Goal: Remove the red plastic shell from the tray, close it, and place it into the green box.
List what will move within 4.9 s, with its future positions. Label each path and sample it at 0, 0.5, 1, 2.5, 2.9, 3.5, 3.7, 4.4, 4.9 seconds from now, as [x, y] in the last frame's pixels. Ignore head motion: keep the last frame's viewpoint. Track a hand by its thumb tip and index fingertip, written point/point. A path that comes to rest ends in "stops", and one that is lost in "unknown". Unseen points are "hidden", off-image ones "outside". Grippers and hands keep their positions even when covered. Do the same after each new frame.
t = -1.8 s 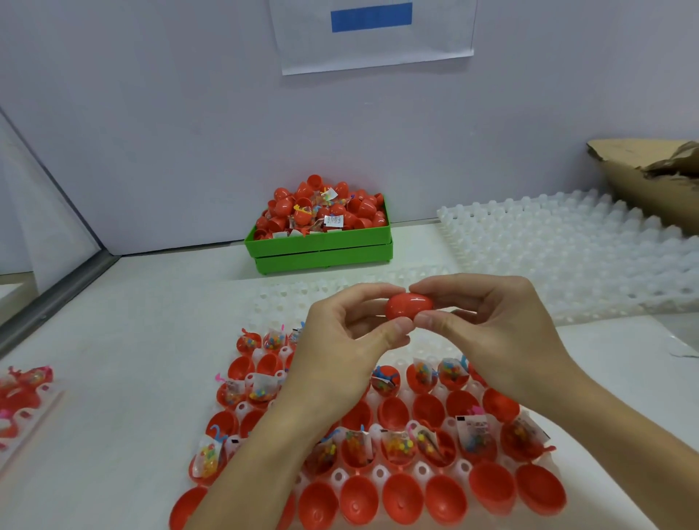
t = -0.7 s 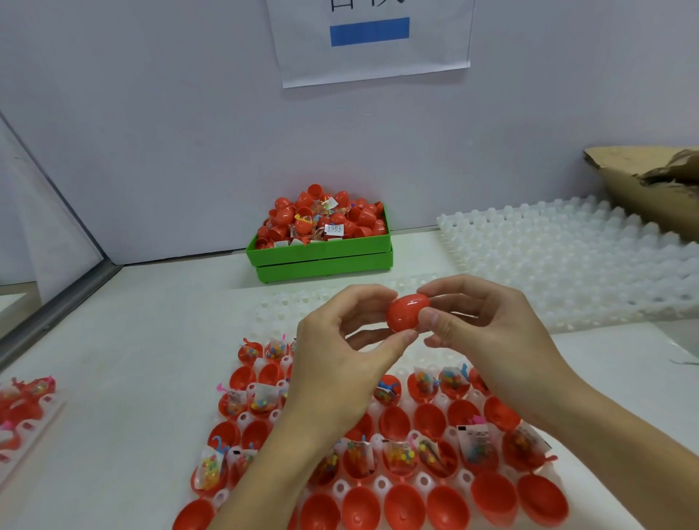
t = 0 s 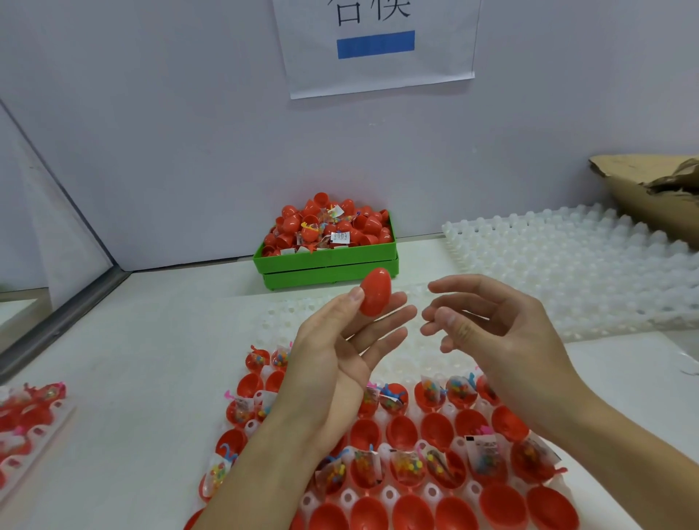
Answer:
red plastic egg shell: [375, 293] [392, 314] [410, 333] [622, 137] hidden hidden hidden hidden hidden
red plastic egg shell with blue toy: [302, 364] [302, 364] [302, 364] [302, 364] [302, 364] [302, 364] [297, 376] [364, 320] [379, 316]
left hand: [360, 290]/[389, 284] [416, 331]/[390, 302] [430, 355]/[421, 292] [444, 267]/[441, 240] [428, 272]/[429, 259] [302, 293]/[308, 300] [296, 296]/[304, 302] [364, 328]/[360, 292] [385, 330]/[370, 292]
right hand: [442, 311]/[428, 288] [429, 315]/[419, 303] [426, 326]/[412, 311] [612, 143]/[603, 145] [513, 210]/[497, 206] [319, 345]/[319, 351] [296, 369]/[302, 369] [370, 307]/[355, 315] [388, 327]/[381, 297]

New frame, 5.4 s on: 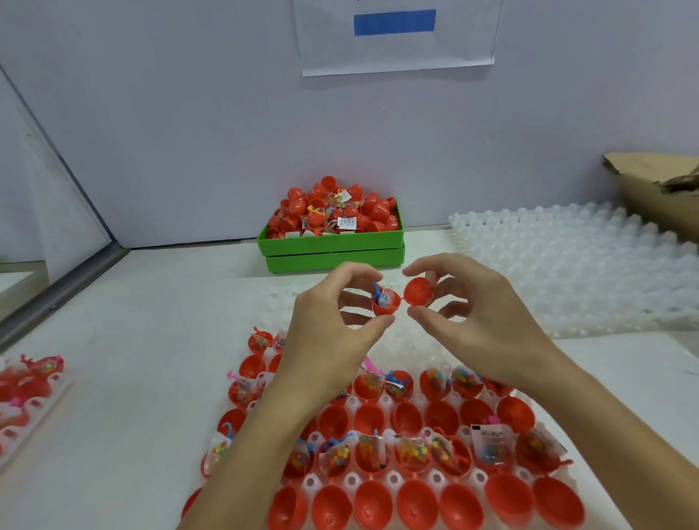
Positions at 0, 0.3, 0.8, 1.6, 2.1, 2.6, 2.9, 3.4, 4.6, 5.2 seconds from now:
left hand: [397, 313]/[389, 279] [401, 320]/[398, 284] [405, 315]/[392, 275] [401, 303]/[388, 271] [398, 310]/[408, 292] [398, 312]/[398, 283] [398, 315]/[400, 281] [402, 315]/[399, 282] [402, 314]/[398, 284] [399, 312]/[391, 280]
right hand: [408, 307]/[402, 277] [410, 312]/[402, 293] [418, 310]/[394, 299] [414, 305]/[416, 273] [411, 313]/[406, 280] [403, 313]/[404, 285] [410, 308]/[412, 291] [409, 308]/[409, 293] [412, 311]/[410, 295] [402, 308]/[394, 293]

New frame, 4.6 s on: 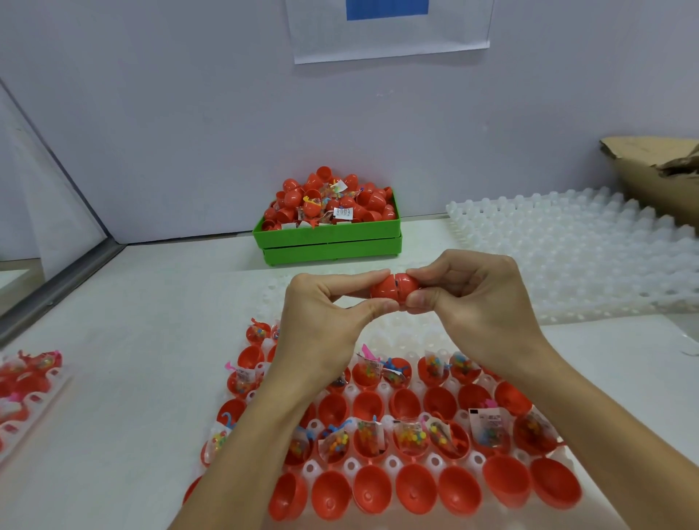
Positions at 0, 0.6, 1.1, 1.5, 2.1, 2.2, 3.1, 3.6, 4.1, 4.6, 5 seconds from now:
red plastic egg shell with blue toy: [395, 288] [387, 288] [390, 289] [391, 283] [390, 289] [391, 290] [384, 288] [384, 276] [398, 284] [391, 290] [478, 211]
left hand: [399, 302]/[395, 271] [396, 299]/[387, 268] [397, 302]/[385, 283] [398, 285]/[398, 258] [397, 281]/[416, 272] [393, 283]/[413, 273] [372, 284]/[385, 266] [393, 283]/[380, 260] [412, 305]/[405, 250] [405, 307]/[396, 273] [412, 295]/[365, 230]
right hand: [409, 299]/[407, 282] [399, 296]/[391, 281] [381, 297]/[377, 285] [405, 280]/[382, 265] [391, 286]/[367, 267] [393, 292]/[368, 268] [385, 308]/[386, 251] [402, 278]/[396, 262] [412, 275]/[399, 260] [383, 303]/[381, 282] [470, 207]/[463, 218]

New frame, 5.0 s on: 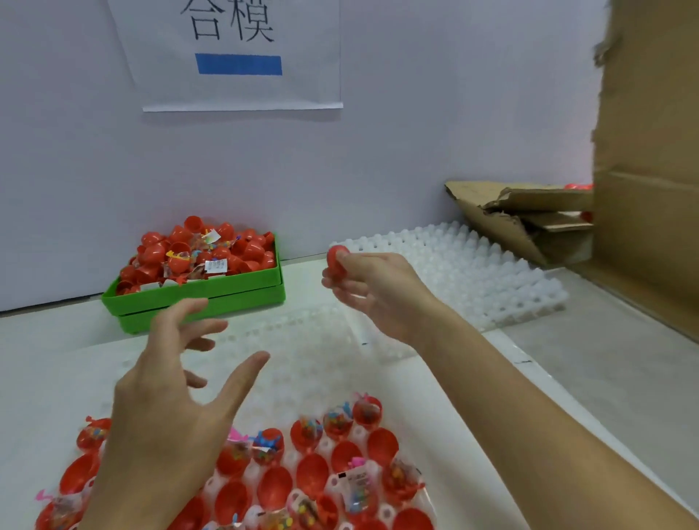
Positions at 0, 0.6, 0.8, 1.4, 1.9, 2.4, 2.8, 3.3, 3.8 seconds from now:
red plastic egg shell with blue toy: [337, 260] [530, 182] hidden hidden hidden hidden hidden hidden hidden
red plastic egg shell with pink toy: hidden hidden hidden hidden [115, 425] [123, 405] [201, 402] [209, 402] [214, 387]
left hand: [266, 362]/[211, 297] [229, 344]/[235, 331] [219, 356]/[232, 352] [163, 377]/[180, 381] [167, 409]/[144, 408] [163, 389]/[157, 383] [265, 393]/[254, 325] [281, 394]/[271, 333] [274, 379]/[274, 328]
right hand: [331, 256]/[325, 268] [432, 195]/[414, 201] [363, 247]/[352, 250] [325, 335]/[310, 342] [329, 337]/[314, 341] [325, 341]/[312, 338] [274, 383]/[259, 353] [261, 397]/[252, 362] [269, 365]/[260, 342]

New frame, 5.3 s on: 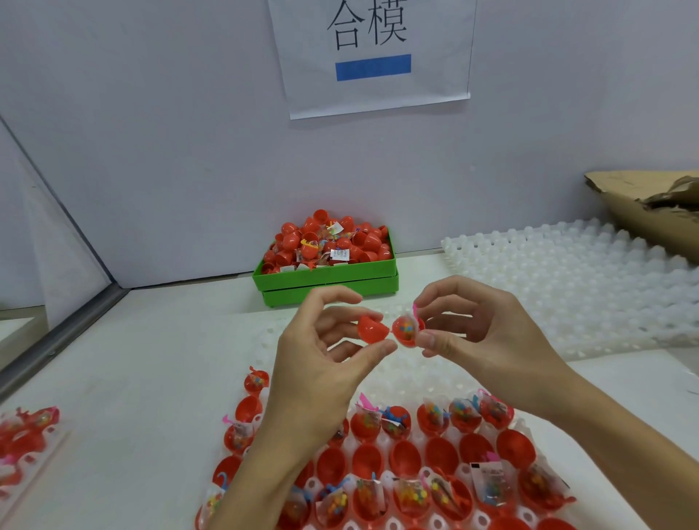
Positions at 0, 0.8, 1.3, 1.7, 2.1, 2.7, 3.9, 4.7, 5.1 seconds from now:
left hand: [398, 347]/[367, 303] [400, 344]/[394, 311] [404, 341]/[395, 307] [398, 342]/[401, 318] [399, 342]/[401, 315] [400, 340]/[403, 319] [405, 340]/[402, 315] stops
right hand: [414, 339]/[414, 311] [402, 348]/[403, 305] [399, 342]/[399, 328] [401, 345]/[396, 327] [402, 341]/[394, 329] [401, 340]/[399, 320] [407, 330]/[413, 304] [408, 339]/[400, 317] [411, 338]/[400, 314]

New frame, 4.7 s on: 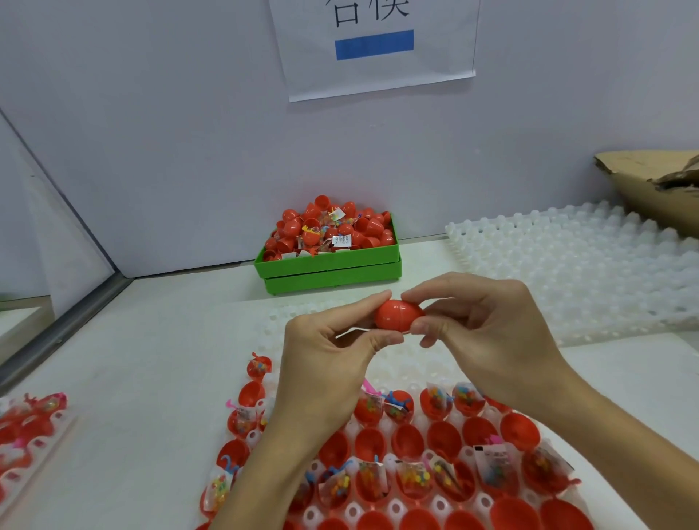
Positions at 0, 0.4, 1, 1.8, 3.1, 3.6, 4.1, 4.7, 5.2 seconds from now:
red plastic egg shell with pink toy: [399, 316] [398, 316] [397, 318] [399, 318] [394, 308] [403, 319] [384, 311] [390, 315] [392, 322]
left hand: [397, 334]/[398, 293] [395, 334]/[398, 298] [401, 335]/[400, 295] [402, 319]/[406, 284] [403, 329]/[395, 295] [404, 334]/[400, 304] [399, 326]/[389, 285] [396, 330]/[389, 275] [410, 346]/[385, 284]
right hand: [411, 323]/[402, 300] [414, 322]/[403, 298] [412, 322]/[401, 293] [406, 328]/[386, 290] [409, 314]/[402, 289] [409, 326]/[413, 307] [395, 315]/[386, 291] [400, 327]/[388, 287] [395, 325]/[384, 313]

